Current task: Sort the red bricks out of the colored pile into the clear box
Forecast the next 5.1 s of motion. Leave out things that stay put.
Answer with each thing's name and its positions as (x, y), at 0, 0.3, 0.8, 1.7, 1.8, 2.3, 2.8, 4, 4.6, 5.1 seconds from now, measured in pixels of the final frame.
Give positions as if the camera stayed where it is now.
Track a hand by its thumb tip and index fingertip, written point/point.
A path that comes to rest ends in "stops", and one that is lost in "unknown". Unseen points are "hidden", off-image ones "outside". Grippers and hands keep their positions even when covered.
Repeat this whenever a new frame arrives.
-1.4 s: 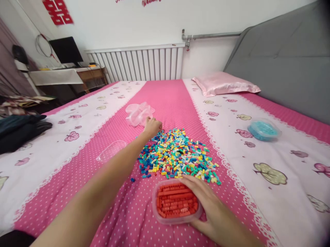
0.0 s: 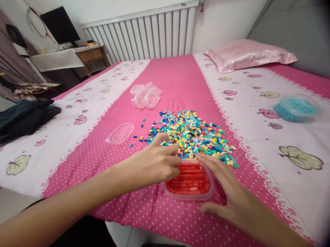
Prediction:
clear box of red bricks: (188, 180) (188, 180) (188, 180) (188, 180) (188, 180) (188, 180) (188, 180) (182, 177) (177, 181) (177, 181)
left hand: (178, 173)/(167, 175) (178, 179)/(167, 178) (181, 183)/(168, 186) (174, 171)/(164, 173) (173, 171)/(161, 173) (170, 165)/(165, 167) (171, 168)/(161, 169) (174, 193)/(166, 159) (167, 191)/(162, 165) (166, 192)/(161, 167)

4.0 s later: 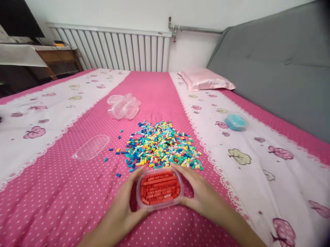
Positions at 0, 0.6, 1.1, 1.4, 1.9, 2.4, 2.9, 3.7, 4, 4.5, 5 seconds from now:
clear box of red bricks: (160, 188) (154, 194) (154, 194) (154, 195) (154, 196) (157, 196) stops
row of joined red bricks: hidden hidden hidden (174, 138) (168, 148) (170, 163) (157, 154) (155, 158) stops
left hand: (152, 206)/(144, 172) (145, 205)/(140, 179) (144, 208)/(139, 181) (143, 209)/(140, 182) (146, 213)/(140, 181) (137, 246)/(137, 174) (158, 155)/(157, 154) (156, 158)/(155, 158) (155, 157)/(155, 157) (157, 159)/(155, 160) (154, 157)/(155, 157)
right hand: (172, 199)/(170, 166) (194, 151)/(190, 148) unknown

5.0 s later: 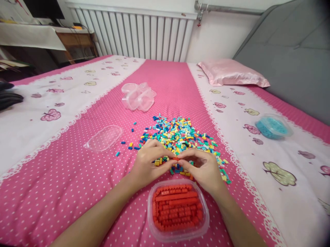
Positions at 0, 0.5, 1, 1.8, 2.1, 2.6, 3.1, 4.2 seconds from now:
row of joined red bricks: (176, 159) (176, 161) (170, 154) (170, 154) (170, 153) (172, 152) stops
left hand: (175, 159)/(176, 159) (177, 162)/(176, 161) (168, 154)/(169, 155) (168, 153)/(169, 155) (171, 153)/(170, 153) stops
right hand: (177, 160)/(176, 159) (177, 162)/(177, 160) (197, 140)/(194, 139) (190, 137)/(187, 136) (181, 147)/(179, 146) (177, 153)/(177, 151) (174, 156)/(180, 155) (175, 155)/(175, 149)

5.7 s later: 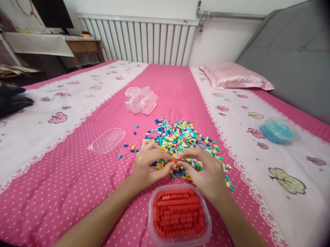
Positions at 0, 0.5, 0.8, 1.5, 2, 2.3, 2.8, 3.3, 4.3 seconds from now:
row of joined red bricks: (175, 161) (175, 161) (175, 161) (164, 153) (167, 155) (169, 155) (171, 156) (169, 156) (170, 160)
left hand: (174, 162)/(175, 161) (175, 163)/(175, 163) (173, 162)/(175, 162) (162, 152)/(165, 155) (166, 155)/(169, 156) (170, 155)/(172, 155) (171, 157)/(173, 158) (170, 157)/(170, 158) (171, 161)/(173, 161)
right hand: (179, 159)/(180, 158) (179, 161)/(180, 153) (178, 161)/(180, 152) (194, 143)/(189, 142) (187, 145)/(186, 147) (192, 145)/(186, 142) (177, 157)/(176, 154) (179, 170)/(182, 170) (170, 212)/(160, 220)

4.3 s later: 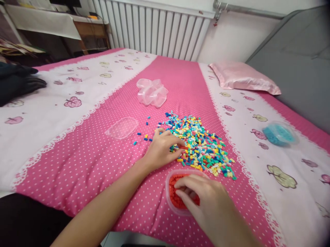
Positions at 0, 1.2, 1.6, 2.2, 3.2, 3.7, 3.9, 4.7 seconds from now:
row of joined red bricks: (183, 148) (182, 148) (183, 148) (172, 131) stops
left hand: (184, 149)/(185, 149) (184, 149)/(185, 150) (184, 149)/(185, 149) (172, 132)/(171, 133) stops
right hand: (183, 189)/(175, 194) (180, 189)/(175, 195) (182, 189)/(177, 196) (204, 151)/(198, 154) (189, 159)/(181, 158) (190, 154)/(184, 157) (182, 154)/(176, 156) (177, 155)/(173, 157)

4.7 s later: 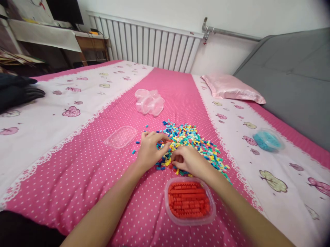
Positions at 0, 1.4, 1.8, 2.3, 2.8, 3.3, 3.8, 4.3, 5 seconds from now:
row of joined red bricks: (170, 142) (186, 160) (186, 160) (186, 162) (186, 158) (187, 159) (187, 158) (187, 158) (197, 162)
left hand: (169, 142)/(169, 142) (184, 161)/(182, 161) (184, 160)/(183, 162) (184, 163)/(183, 164) (182, 158)/(182, 159) (184, 160)/(184, 161) (184, 160)/(183, 162) (184, 159)/(183, 161) (201, 165)/(197, 164)
right hand: (176, 163)/(172, 165) (188, 159)/(188, 160) (187, 159)/(192, 159) (187, 161)/(193, 159) (192, 159)/(194, 159) (190, 159)/(196, 157) (190, 157)/(196, 156) (190, 159)/(196, 156) (203, 169)/(205, 162)

